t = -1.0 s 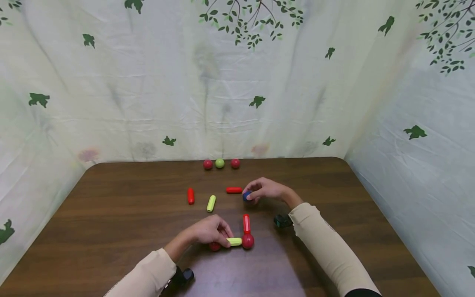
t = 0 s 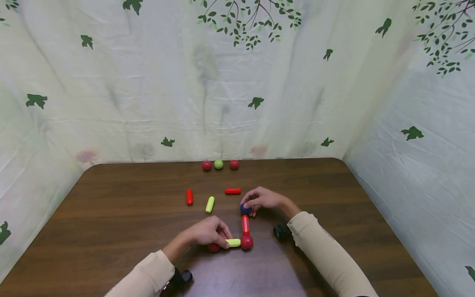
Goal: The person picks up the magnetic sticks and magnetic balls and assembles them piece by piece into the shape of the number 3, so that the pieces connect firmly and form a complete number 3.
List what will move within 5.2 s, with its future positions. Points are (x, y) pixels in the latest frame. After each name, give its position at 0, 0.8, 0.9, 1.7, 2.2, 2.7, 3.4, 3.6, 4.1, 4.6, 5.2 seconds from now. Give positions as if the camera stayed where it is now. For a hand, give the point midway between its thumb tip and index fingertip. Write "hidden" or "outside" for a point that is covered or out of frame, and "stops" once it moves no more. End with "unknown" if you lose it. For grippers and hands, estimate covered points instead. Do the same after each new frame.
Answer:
red magnetic stick: (233, 191) (233, 191) (233, 191) (233, 191) (233, 191) (233, 191) (230, 191) (230, 192) (235, 188) (244, 189) (244, 193)
right hand: (236, 206) (236, 210) (236, 209) (235, 210) (235, 210) (234, 198) (223, 192) (224, 192) (226, 186) (235, 185) (236, 189)

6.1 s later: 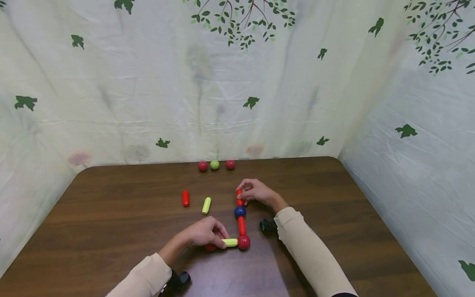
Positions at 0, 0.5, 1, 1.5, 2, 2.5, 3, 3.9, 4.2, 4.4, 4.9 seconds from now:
red magnetic ball: (230, 165) (230, 165) (230, 165) (230, 165) (230, 165) (230, 165) (229, 165) (235, 172) (238, 175) (239, 177) (241, 181)
right hand: (231, 194) (229, 194) (228, 194) (228, 194) (230, 193) (235, 176) (225, 167) (227, 173) (230, 175) (231, 178) (234, 181)

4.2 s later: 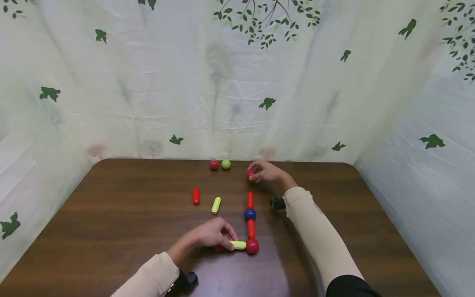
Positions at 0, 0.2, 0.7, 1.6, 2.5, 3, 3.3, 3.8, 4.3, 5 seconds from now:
red magnetic ball: (250, 175) (251, 177) (253, 181) (251, 187) (249, 188) stops
right hand: (242, 175) (243, 178) (246, 181) (243, 186) stops

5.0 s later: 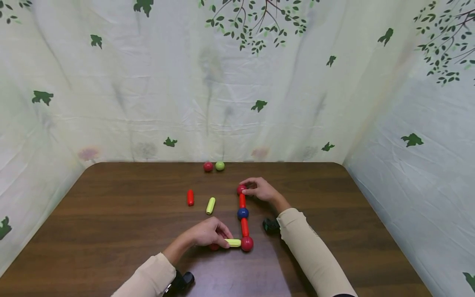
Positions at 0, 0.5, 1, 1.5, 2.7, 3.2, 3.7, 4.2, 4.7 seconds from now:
right hand: (234, 188) (240, 187) (237, 194) (235, 199) stops

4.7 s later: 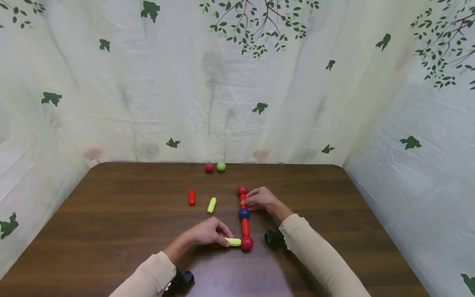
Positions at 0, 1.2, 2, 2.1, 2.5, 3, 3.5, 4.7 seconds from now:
yellow magnetic stick: (212, 205) (212, 206) (213, 206) (212, 206) (214, 201) (226, 188) (231, 190) (232, 191)
left hand: (224, 243) (208, 201) (206, 206) (205, 207) (208, 201) (220, 188) (223, 190) (224, 191)

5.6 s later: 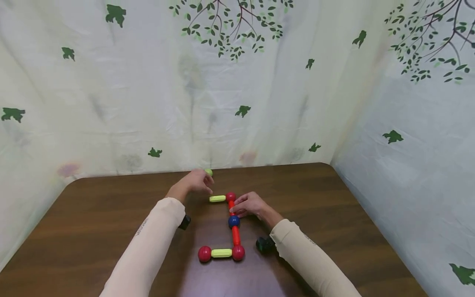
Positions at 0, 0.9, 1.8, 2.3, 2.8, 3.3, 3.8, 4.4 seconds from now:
red magnetic ball: hidden (196, 178) (195, 196) (198, 203) (200, 202) (201, 202) stops
left hand: (206, 188) (190, 180) (189, 198) (192, 204) (194, 203) (195, 202) stops

